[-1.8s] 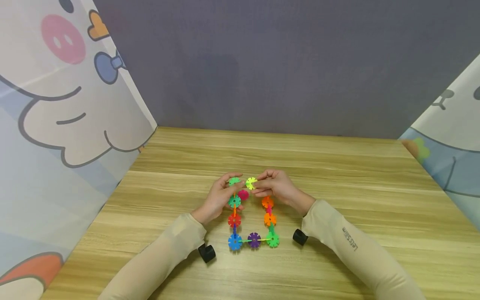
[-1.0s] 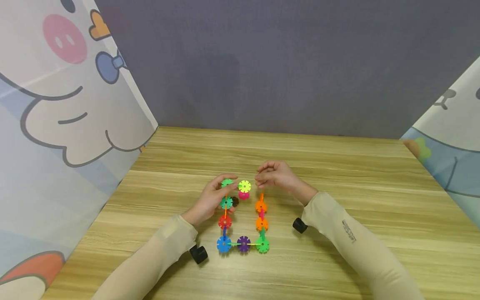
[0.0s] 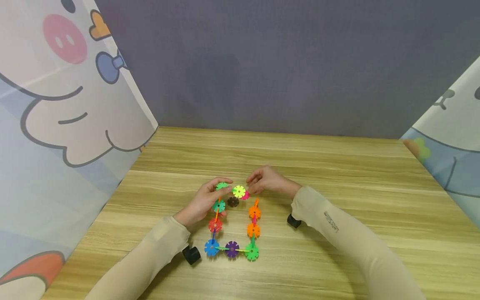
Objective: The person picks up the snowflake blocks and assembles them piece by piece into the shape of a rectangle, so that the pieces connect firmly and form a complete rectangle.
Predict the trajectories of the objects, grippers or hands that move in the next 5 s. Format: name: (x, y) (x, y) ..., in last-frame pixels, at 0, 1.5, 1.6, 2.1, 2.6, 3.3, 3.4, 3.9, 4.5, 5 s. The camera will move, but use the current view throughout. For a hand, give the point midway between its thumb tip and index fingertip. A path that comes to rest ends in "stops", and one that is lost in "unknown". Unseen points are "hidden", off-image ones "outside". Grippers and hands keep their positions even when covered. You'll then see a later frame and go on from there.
multicolored snowflake block frame: (235, 220) (236, 220) (236, 220) (241, 218) (244, 216) (249, 214) (249, 214) (247, 213) (245, 214) (241, 214)
pink snowflake block: (245, 195) (248, 193) (251, 192) (258, 185) (260, 184) (260, 185) (260, 185) (258, 184) (256, 184) (252, 184)
left hand: (230, 187) (232, 187) (233, 186) (237, 185) (239, 183) (242, 180) (242, 180) (242, 181) (238, 181) (234, 181)
right hand: (247, 190) (248, 195) (249, 194) (261, 187) (264, 188) (262, 190) (262, 191) (260, 191) (258, 188) (259, 186)

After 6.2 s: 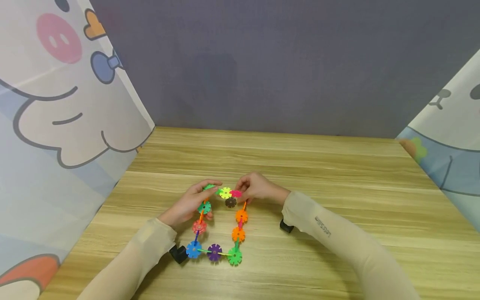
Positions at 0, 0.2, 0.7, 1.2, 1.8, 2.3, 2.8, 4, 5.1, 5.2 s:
multicolored snowflake block frame: (221, 223) (219, 222) (218, 223) (219, 222) (224, 218) (229, 214) (233, 213) (236, 212) stops
pink snowflake block: (237, 193) (234, 194) (235, 194) (235, 193) (239, 190) (241, 185) (244, 185) stops
brown snowflake block: (230, 203) (230, 203) (232, 201) (237, 199) (245, 187) (253, 184) stops
left hand: (217, 188) (215, 188) (215, 188) (215, 187) (219, 184) (222, 182) (225, 182) (227, 181) stops
right hand: (235, 200) (233, 201) (230, 204) (235, 202) (245, 190) (255, 185) stops

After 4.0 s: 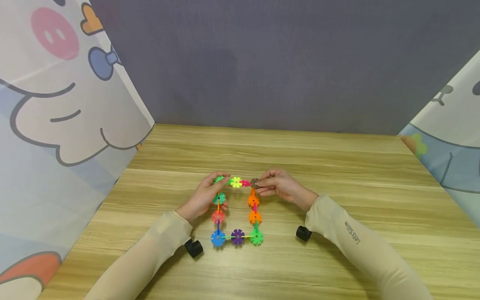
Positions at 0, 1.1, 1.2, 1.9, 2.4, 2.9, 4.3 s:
multicolored snowflake block frame: (237, 210) (240, 209) (240, 210) (241, 217) (242, 218) (238, 222) (238, 219)
left hand: (228, 179) (230, 180) (231, 181) (236, 184) (240, 186) (243, 188) (238, 184)
right hand: (259, 184) (258, 185) (258, 185) (257, 184) (256, 184) (256, 186) (253, 196)

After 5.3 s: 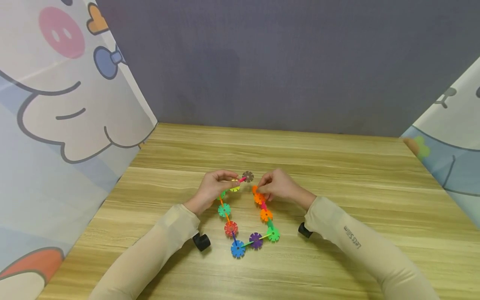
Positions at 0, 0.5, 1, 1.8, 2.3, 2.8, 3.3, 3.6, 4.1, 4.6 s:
multicolored snowflake block frame: (247, 213) (253, 213) (257, 214) (261, 212) (264, 206) (263, 203) (261, 196) (260, 189) (264, 183) (268, 179)
pink snowflake block: (242, 180) (244, 182) (247, 183) (247, 184) (249, 180) (247, 178) (244, 173) (242, 167) stops
brown snowflake block: (248, 177) (249, 177) (250, 179) (250, 179) (251, 174) (249, 171) (246, 165) (244, 160) stops
left hand: (238, 182) (241, 184) (245, 183) (248, 184) (248, 179) (246, 177) (243, 169) (240, 165) stops
right hand: (257, 194) (260, 190) (261, 189) (260, 188) (260, 182) (264, 179) (283, 172) (288, 177) (295, 177) (299, 167)

